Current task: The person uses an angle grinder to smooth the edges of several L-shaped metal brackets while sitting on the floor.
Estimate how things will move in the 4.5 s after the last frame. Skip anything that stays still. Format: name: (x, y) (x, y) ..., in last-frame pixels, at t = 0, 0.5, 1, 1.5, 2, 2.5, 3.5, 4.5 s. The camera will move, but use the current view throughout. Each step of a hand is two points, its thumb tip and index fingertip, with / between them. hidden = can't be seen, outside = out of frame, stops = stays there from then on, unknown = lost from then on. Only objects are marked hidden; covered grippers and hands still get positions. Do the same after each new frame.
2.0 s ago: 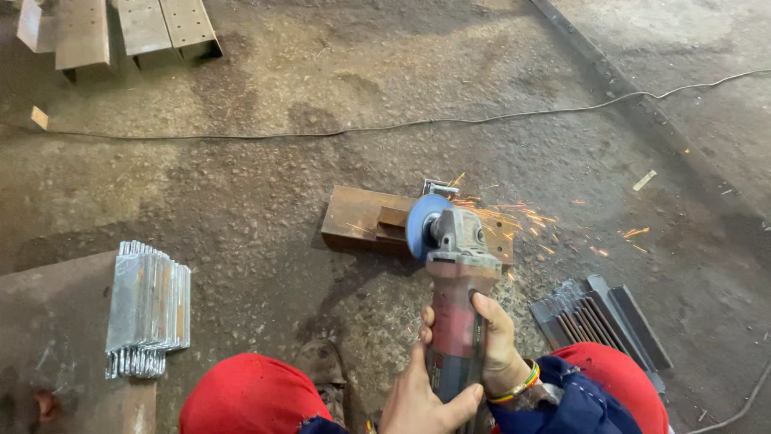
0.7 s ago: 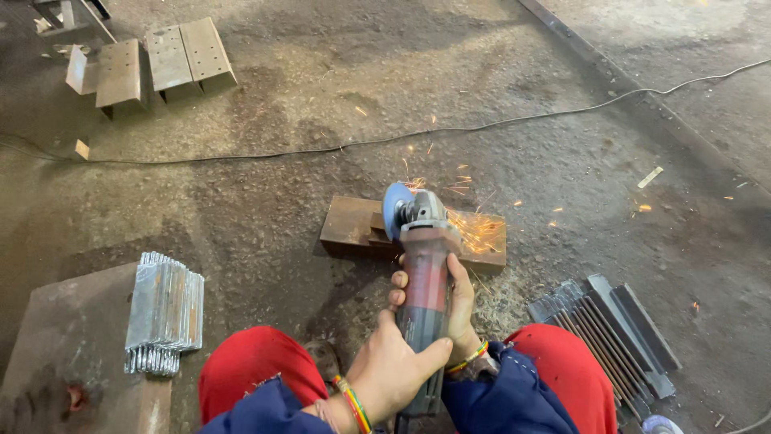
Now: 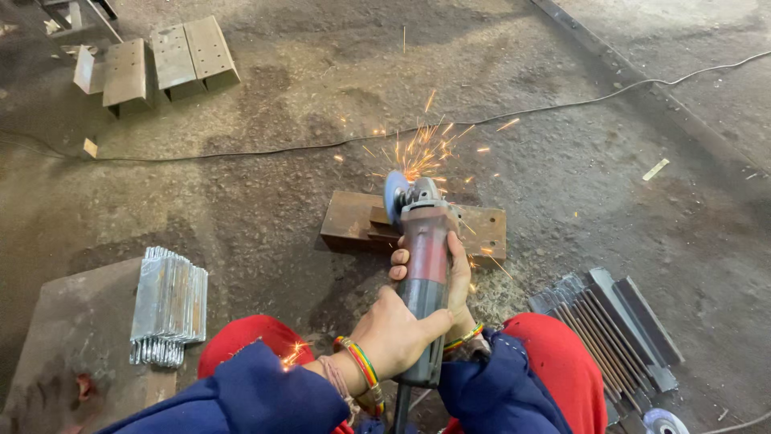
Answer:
red and black angle grinder with blue disc: (425, 259) (422, 256) (418, 269) (412, 278) (413, 285) (415, 278) (437, 234) (427, 202)
left hand: (447, 318)/(392, 306) (447, 315)/(390, 304) (442, 325)/(391, 294) (423, 346)/(387, 317) (413, 356)/(408, 323) (414, 338)/(427, 321) (433, 236)/(487, 238) (407, 202)/(464, 189)
right hand: (453, 230)/(404, 238) (449, 227)/(399, 236) (446, 240)/(401, 249) (426, 258)/(402, 265) (396, 289)/(406, 275) (388, 291)/(410, 269) (394, 220)/(425, 234) (386, 193)/(432, 194)

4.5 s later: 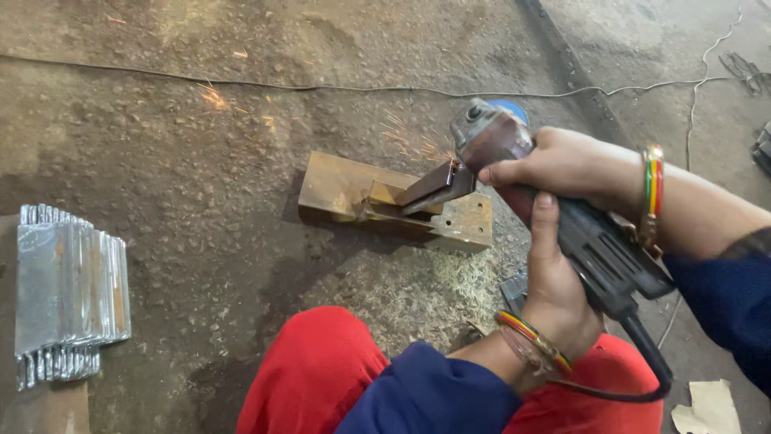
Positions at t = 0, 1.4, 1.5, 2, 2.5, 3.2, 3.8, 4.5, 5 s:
red and black angle grinder with blue disc: (545, 199) (543, 200) (537, 202) (546, 206) (541, 217) (488, 259) (486, 264) (515, 259) (514, 248)
left hand: (537, 197)/(597, 194) (559, 215)/(581, 202) (557, 215)/(587, 209) (565, 228)/(586, 215) (572, 251)/(584, 245) (513, 316)/(490, 288) (498, 329)/(455, 308) (553, 330)/(489, 299) (543, 314)/(502, 295)
right hand: (490, 177)/(530, 187) (502, 184)/(530, 174) (494, 191)/(524, 174) (503, 199)/(534, 181) (514, 216)/(532, 198) (487, 269)/(479, 241) (492, 269)/(470, 257) (530, 226)/(490, 236) (533, 210)/(490, 223)

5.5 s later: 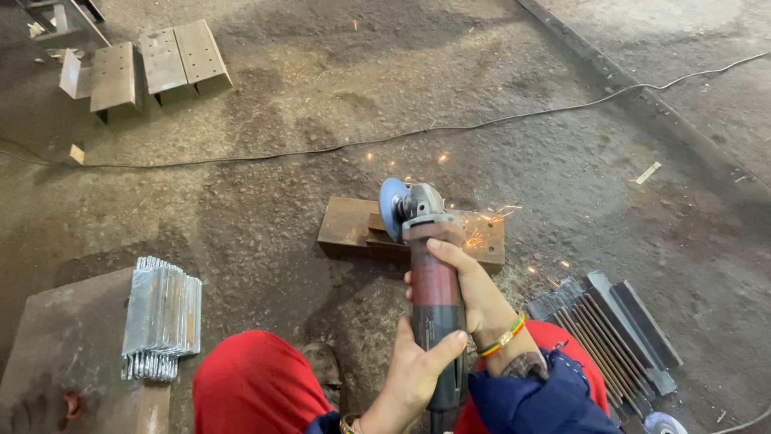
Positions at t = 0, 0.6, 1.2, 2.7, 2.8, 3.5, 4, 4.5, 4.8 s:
red and black angle grinder with blue disc: (435, 272) (428, 289) (423, 292) (393, 268) (392, 265) (388, 263) (434, 282) (414, 270) (418, 269)
left hand: (460, 336)/(435, 317) (445, 355)/(431, 320) (432, 364)/(436, 328) (394, 306)/(427, 322) (393, 306)/(425, 318) (390, 307)/(431, 322) (434, 314)/(458, 308) (420, 320)/(439, 295) (420, 326)/(441, 290)
right hand: (435, 243)/(416, 254) (422, 273)/(413, 277) (409, 287)/(411, 275) (379, 242)/(375, 250) (377, 242)/(375, 249) (376, 238)/(373, 242) (445, 245)/(424, 260) (428, 243)/(407, 262) (429, 248)/(412, 268)

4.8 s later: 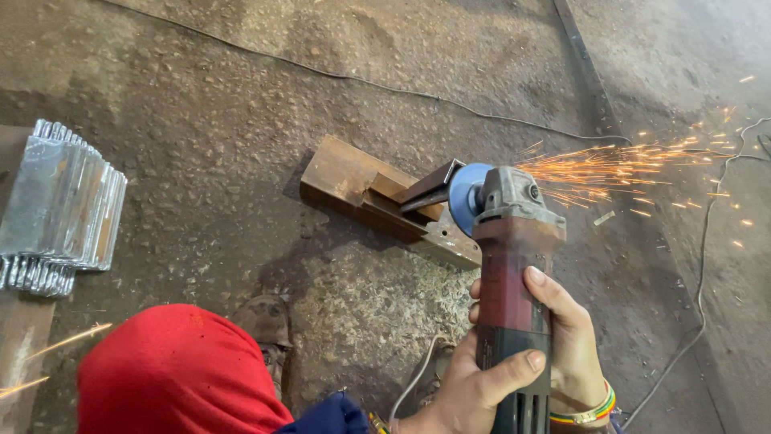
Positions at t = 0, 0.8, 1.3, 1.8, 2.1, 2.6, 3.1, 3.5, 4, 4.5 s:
red and black angle grinder with blue disc: (513, 287) (522, 277) (516, 300) (500, 313) (497, 303) (494, 304) (482, 307) (465, 312) (454, 320) (457, 326)
left hand: (531, 360)/(525, 315) (549, 345)/(537, 298) (538, 385)/(518, 322) (520, 403)/(501, 331) (519, 387)/(479, 312) (519, 392)/(479, 321) (501, 384)/(478, 323) (466, 389)/(444, 339) (451, 397)/(428, 341) (456, 399)/(438, 346)
right hand: (536, 271)/(490, 278) (549, 255)/(499, 262) (541, 297)/(494, 297) (529, 309)/(474, 304) (529, 294)/(468, 297) (527, 292)/(466, 288) (501, 288)/(455, 281) (488, 302)/(443, 298) (477, 311)/(441, 293) (471, 311)/(445, 300)

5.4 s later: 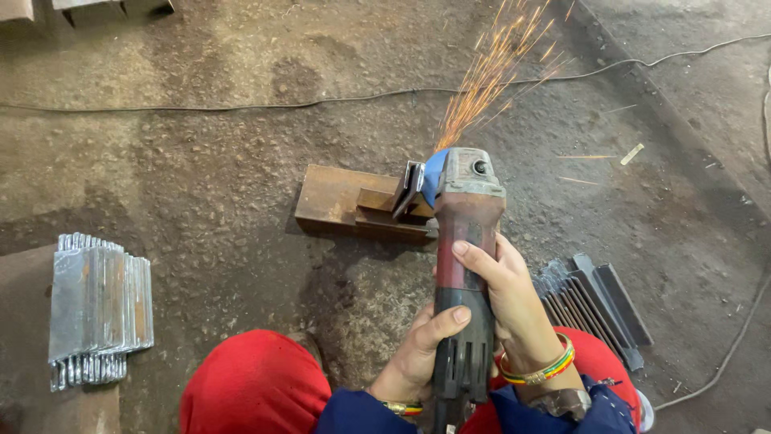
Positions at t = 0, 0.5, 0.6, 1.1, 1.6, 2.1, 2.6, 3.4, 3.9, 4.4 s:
red and black angle grinder with blue disc: (466, 259) (459, 250) (462, 249) (466, 231) (468, 231) (469, 232) (478, 239) (485, 251) (480, 249) (466, 244)
left hand: (457, 312)/(487, 317) (455, 298)/(480, 307) (458, 297)/(480, 304) (474, 268)/(500, 280) (478, 280)/(496, 284) (486, 283)/(503, 276) (484, 287)/(499, 289) (484, 297)/(503, 307) (484, 308)/(501, 301) (469, 296)/(485, 298)
right hand: (461, 246)/(454, 237) (455, 233)/(449, 226) (460, 231)/(454, 230) (459, 209)/(454, 214) (451, 219)/(452, 202) (451, 226)/(449, 205) (461, 223)/(462, 212) (479, 229)/(477, 221) (478, 233)/(470, 232) (458, 231)/(458, 221)

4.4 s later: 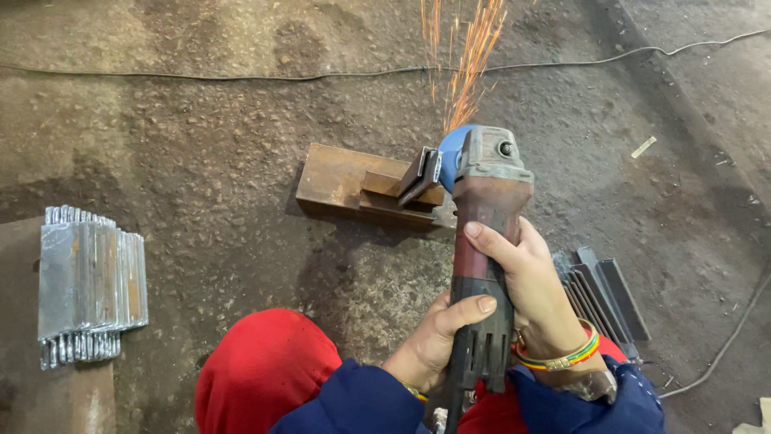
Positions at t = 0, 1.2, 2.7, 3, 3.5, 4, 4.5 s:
red and black angle grinder with blue disc: (484, 241) (481, 260) (434, 281) (432, 283) (443, 282) (464, 283) (480, 284)
left hand: (487, 297)/(502, 299) (490, 343)/(483, 303) (426, 354)/(424, 301) (428, 355)/(424, 303) (448, 355)/(426, 303) (481, 360)/(438, 310) (508, 372)/(446, 325)
right hand: (478, 227)/(477, 217) (487, 257)/(467, 239) (415, 297)/(428, 272) (411, 305)/(422, 277) (432, 308)/(423, 283) (467, 293)/(444, 275) (494, 280)/(453, 266)

